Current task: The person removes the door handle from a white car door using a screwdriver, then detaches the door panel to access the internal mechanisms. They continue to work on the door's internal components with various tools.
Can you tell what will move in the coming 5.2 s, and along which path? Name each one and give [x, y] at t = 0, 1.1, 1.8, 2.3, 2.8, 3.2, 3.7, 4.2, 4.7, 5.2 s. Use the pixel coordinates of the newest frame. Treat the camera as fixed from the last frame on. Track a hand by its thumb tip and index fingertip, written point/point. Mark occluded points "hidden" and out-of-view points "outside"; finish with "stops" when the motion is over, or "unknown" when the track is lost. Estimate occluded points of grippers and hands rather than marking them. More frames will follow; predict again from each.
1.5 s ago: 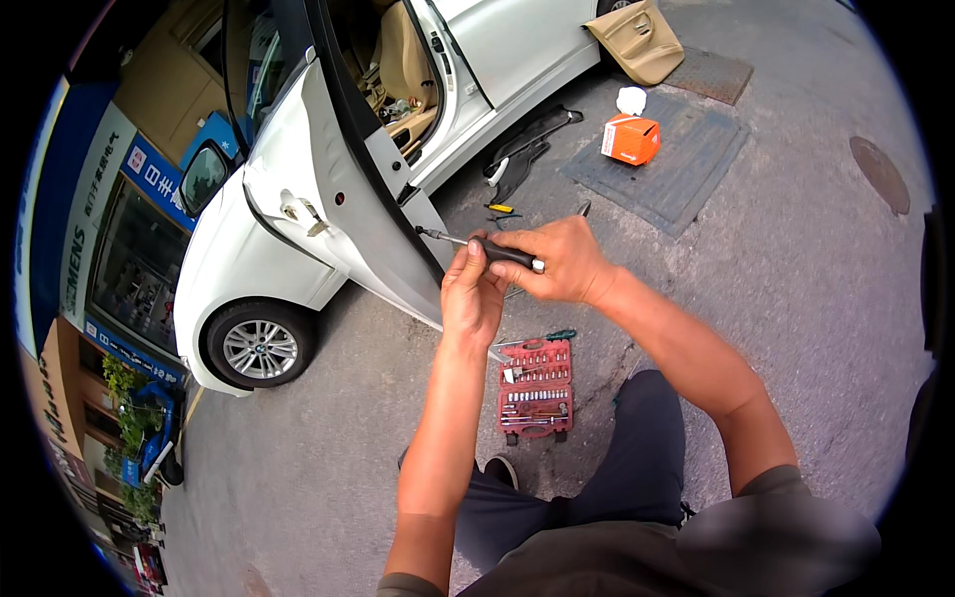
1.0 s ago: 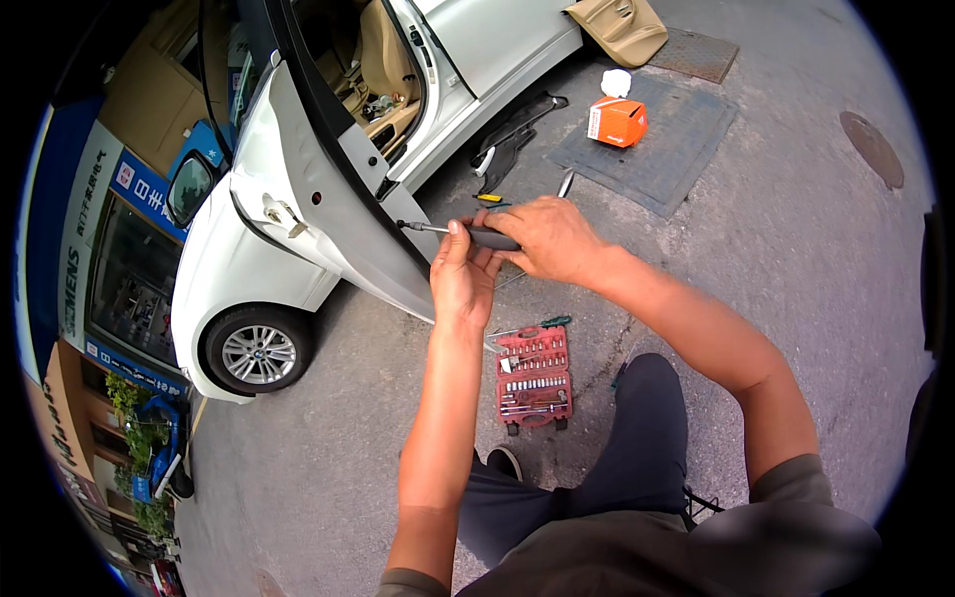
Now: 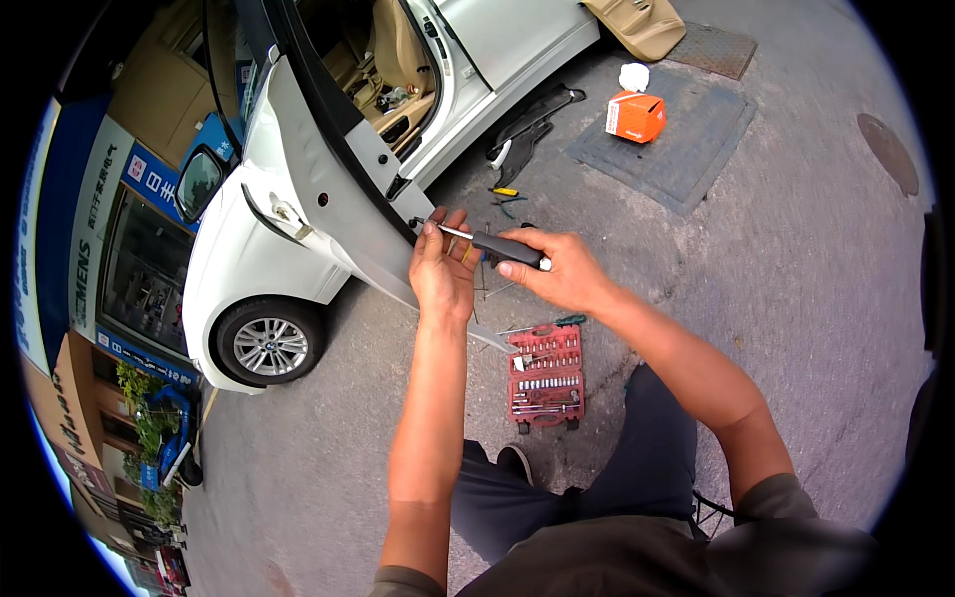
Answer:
right hand: [504, 270]/[503, 241] [505, 248]/[501, 245] [504, 262]/[490, 225] [497, 262]/[489, 216] [501, 246]/[492, 208] [497, 258]/[490, 240] [496, 269]/[486, 246] [498, 269]/[486, 245] [497, 267]/[490, 217] [488, 254]/[489, 234]

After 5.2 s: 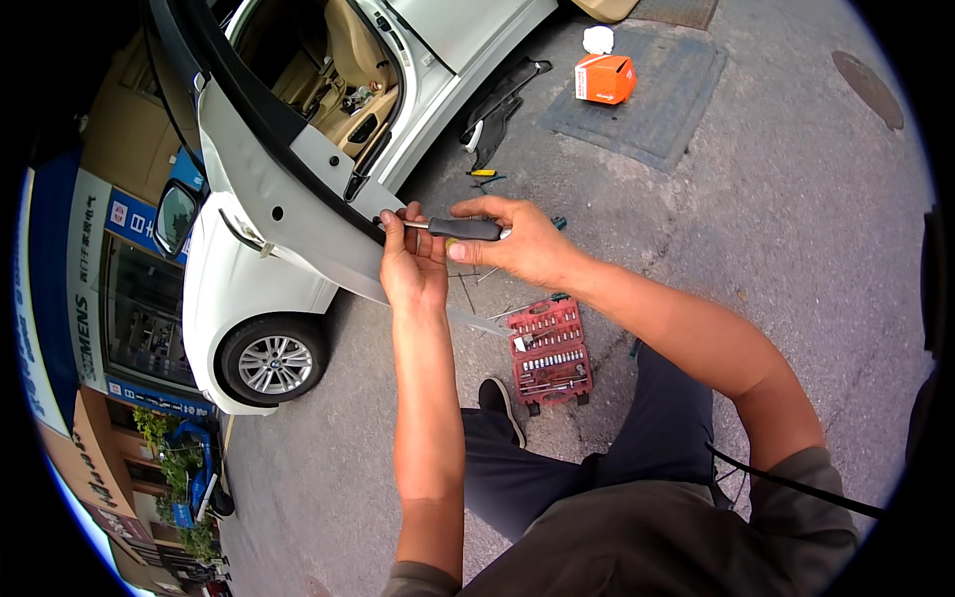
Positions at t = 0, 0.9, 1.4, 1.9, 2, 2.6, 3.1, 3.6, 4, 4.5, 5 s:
black-handled socket screwdriver with ratchet attached: [454, 228] [460, 223] [462, 227] [460, 230] [461, 224] [437, 163] [428, 159] [431, 148] [437, 155] [441, 154] [427, 145]
left hand: [386, 213]/[403, 208] [429, 219]/[438, 208] [425, 217]/[440, 212] [415, 216]/[435, 206] [409, 215]/[428, 205] [357, 158]/[374, 143] [353, 157]/[371, 144] [359, 155]/[374, 138] [361, 159]/[372, 138] stops
right hand: [457, 238]/[458, 217] [463, 233]/[475, 216] [467, 245]/[477, 207] [458, 253]/[457, 215] [474, 250]/[468, 213] [453, 191]/[441, 150] [447, 179]/[426, 141] [452, 140]/[458, 148] [443, 177]/[442, 140] [458, 188]/[438, 138] [468, 157]/[418, 141]

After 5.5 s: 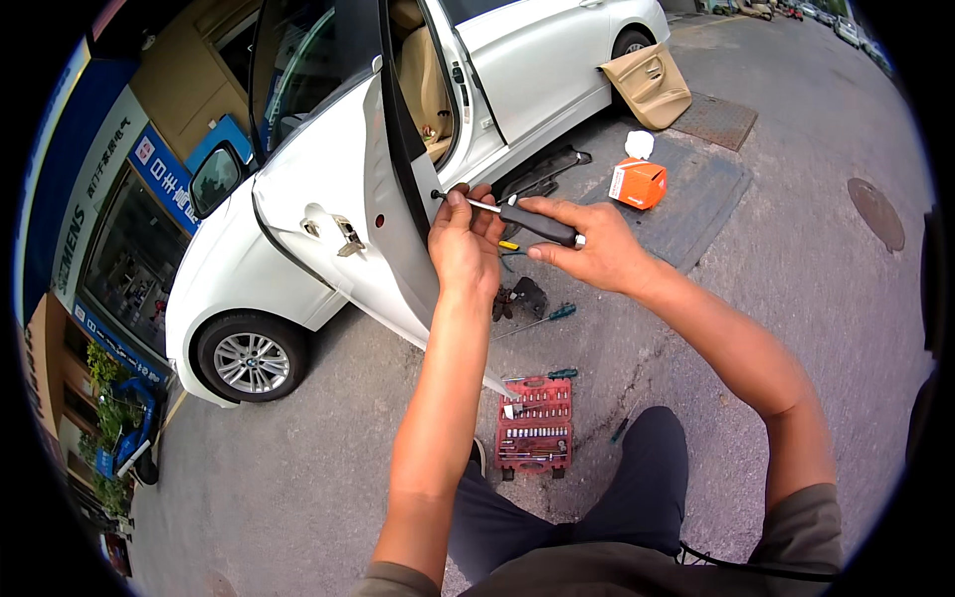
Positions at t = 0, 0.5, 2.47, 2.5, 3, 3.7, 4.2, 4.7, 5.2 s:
black-handled socket screwdriver with ratchet attached: [524, 219] [525, 213] [522, 215] [525, 202] [525, 204] [527, 202] [536, 205] [529, 211] [528, 214]
right hand: [534, 241]/[525, 199] [540, 233]/[530, 194] [531, 216]/[526, 206] [534, 214]/[529, 208] [543, 189]/[535, 204] [537, 217]/[533, 201] [543, 222]/[541, 204] [540, 235]/[536, 199] [543, 243]/[536, 202]

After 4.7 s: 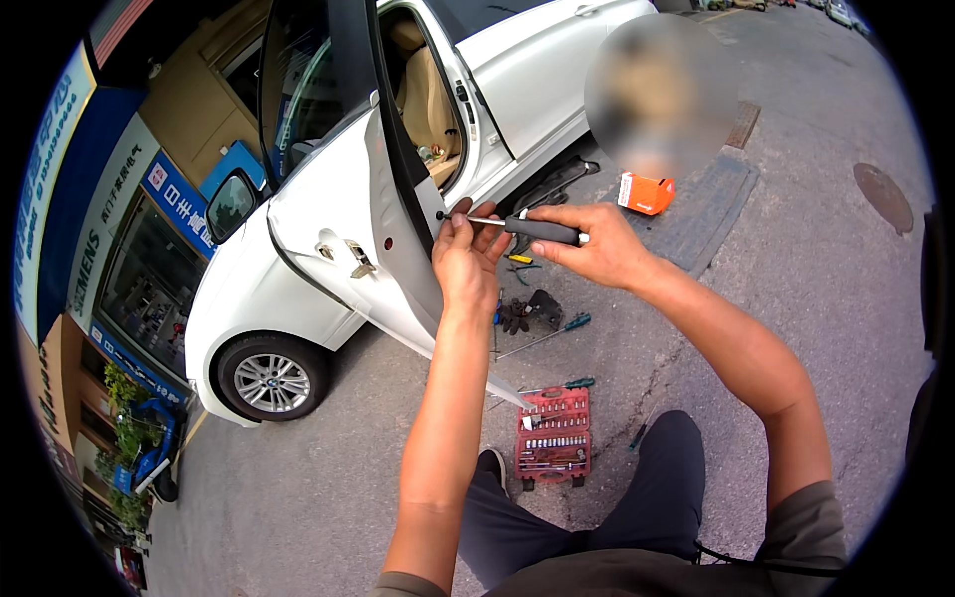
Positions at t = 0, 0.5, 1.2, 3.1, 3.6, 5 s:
black-handled socket screwdriver with ratchet attached: [530, 228] [528, 231] [528, 230] [527, 229] [526, 225] [533, 314]
left hand: [455, 213]/[469, 201] [456, 216]/[468, 201] [460, 209]/[474, 205] [455, 205]/[473, 204] [454, 205]/[470, 208] [474, 285]/[484, 275]
right hand: [540, 251]/[535, 217] [544, 259]/[534, 220] [541, 229]/[534, 228] [540, 263]/[533, 214] [540, 256]/[533, 214] [545, 336]/[543, 304]

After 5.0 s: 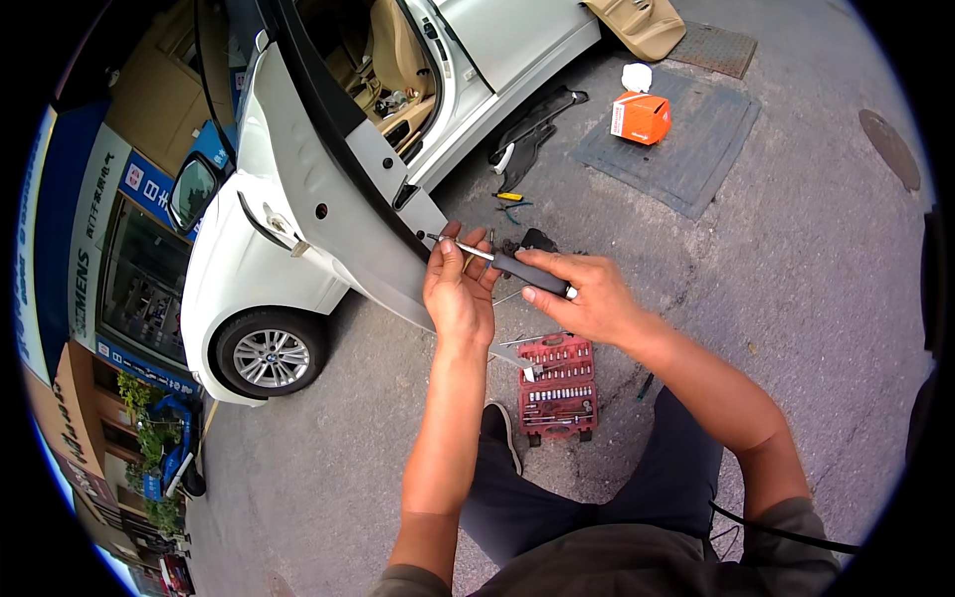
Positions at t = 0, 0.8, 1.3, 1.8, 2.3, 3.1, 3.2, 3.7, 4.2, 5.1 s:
black-handled socket screwdriver with ratchet attached: [516, 269] [503, 259] [521, 259] [660, 219] [748, 285] [920, 285] [916, 242] [689, 40] [532, 86] [538, 204]
left hand: [444, 241]/[457, 226] [434, 241]/[449, 222] [441, 239]/[461, 229] [350, 269]/[261, 256] [325, 249]/[281, 243] [356, 341]/[300, 334] [378, 403]/[289, 402] [652, 358]/[610, 375] [485, 303]/[474, 427] unknown
right hand: [531, 296]/[526, 258] [527, 278]/[510, 246] [523, 281]/[525, 253] [668, 239]/[665, 228] [758, 281]/[753, 293] [925, 274]/[922, 286] [918, 234]/[919, 242] [695, 36]/[695, 51] [535, 84]/[542, 92] [548, 205]/[544, 199]

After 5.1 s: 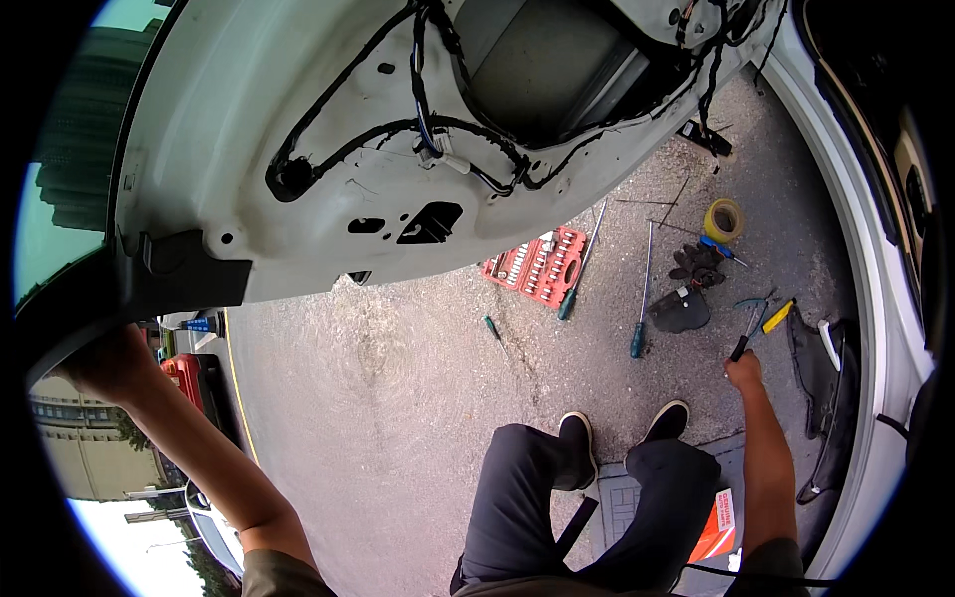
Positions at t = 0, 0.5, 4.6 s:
black-handled socket screwdriver with ratchet attached: [740, 348] [745, 330] [539, 370]
right hand: [727, 359]/[741, 358] [735, 335]/[743, 336] [542, 411]/[558, 351]

